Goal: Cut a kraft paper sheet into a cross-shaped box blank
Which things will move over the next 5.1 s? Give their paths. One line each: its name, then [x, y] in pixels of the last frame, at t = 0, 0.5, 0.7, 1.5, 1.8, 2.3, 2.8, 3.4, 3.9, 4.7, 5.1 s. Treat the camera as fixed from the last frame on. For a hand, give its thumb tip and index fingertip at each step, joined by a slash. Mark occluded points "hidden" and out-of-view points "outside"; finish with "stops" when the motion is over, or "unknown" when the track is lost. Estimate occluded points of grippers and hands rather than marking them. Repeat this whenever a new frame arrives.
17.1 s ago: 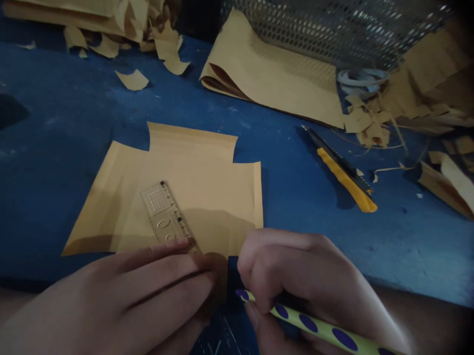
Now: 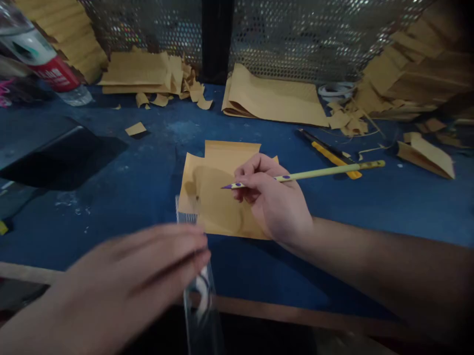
clear plastic stencil ruler: [196, 281] [188, 244] [194, 245] [194, 234] stops
yellow-green pencil with purple dots: [304, 176] [306, 174] [295, 180] [259, 205] [257, 215] [256, 233] [255, 237] [257, 235] [255, 237] [259, 230] [264, 214]
left hand: [175, 283]/[212, 261] [189, 233]/[205, 209] [186, 248]/[210, 216] [187, 256]/[208, 210] [185, 257]/[207, 211] [186, 258]/[207, 212] [187, 259]/[206, 213] [187, 257]/[206, 212] [188, 256]/[207, 212] [187, 260]/[206, 214] [186, 254]/[202, 213]
right hand: [238, 180]/[249, 181] [234, 183]/[247, 185] [227, 194]/[240, 197] [215, 213]/[226, 220] [220, 220]/[219, 224] [228, 230]/[223, 229] [228, 237]/[225, 228] [229, 236]/[229, 231] [226, 238]/[230, 233] [230, 232]/[228, 225] [228, 224]/[237, 217]

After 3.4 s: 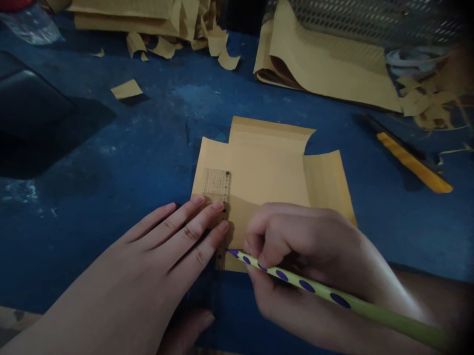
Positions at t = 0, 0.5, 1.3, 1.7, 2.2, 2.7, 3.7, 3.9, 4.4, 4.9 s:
clear plastic stencil ruler: [211, 256] [211, 257] [211, 257] [210, 260] [209, 256] [204, 251] [202, 258] stops
yellow-green pencil with purple dots: [339, 300] [341, 307] [342, 289] [370, 273] [391, 277] [370, 277] [344, 302] stops
left hand: [199, 288]/[231, 228] [201, 285]/[232, 228] [200, 290]/[229, 231] [199, 286]/[225, 229] [190, 275]/[228, 236] [174, 266]/[229, 247] [167, 273]/[240, 251] stops
right hand: [269, 274]/[283, 282] [266, 278]/[290, 289] [269, 265]/[280, 268] [274, 260]/[306, 265] [283, 269]/[298, 267] [279, 265]/[303, 269] [268, 269]/[276, 280] [268, 274]/[281, 286] [267, 276]/[278, 287] [265, 274]/[275, 287]

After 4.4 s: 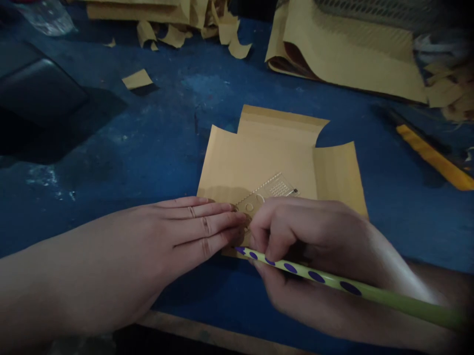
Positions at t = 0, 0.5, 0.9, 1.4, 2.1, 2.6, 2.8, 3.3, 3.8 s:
clear plastic stencil ruler: [208, 245] [208, 245] [208, 246] [206, 248] [211, 228] [223, 197] [226, 185] [262, 170] [286, 160]
yellow-green pencil with purple dots: [350, 288] [349, 288] [349, 288] [340, 293] [406, 316] [346, 328] [341, 321] [353, 290] outside
left hand: [176, 254]/[244, 238] [179, 256]/[244, 239] [176, 253]/[244, 240] [177, 260]/[241, 242] [191, 241]/[237, 225] [204, 215]/[233, 202] [203, 206]/[238, 194] [265, 180]/[275, 164] [280, 161]/[293, 143]
right hand: [272, 263]/[284, 271] [270, 261]/[281, 271] [271, 259]/[280, 270] [261, 260]/[274, 272] [279, 269]/[303, 290] [287, 272]/[285, 272] [297, 267]/[286, 270] [314, 260]/[318, 261] [355, 110]/[350, 123]

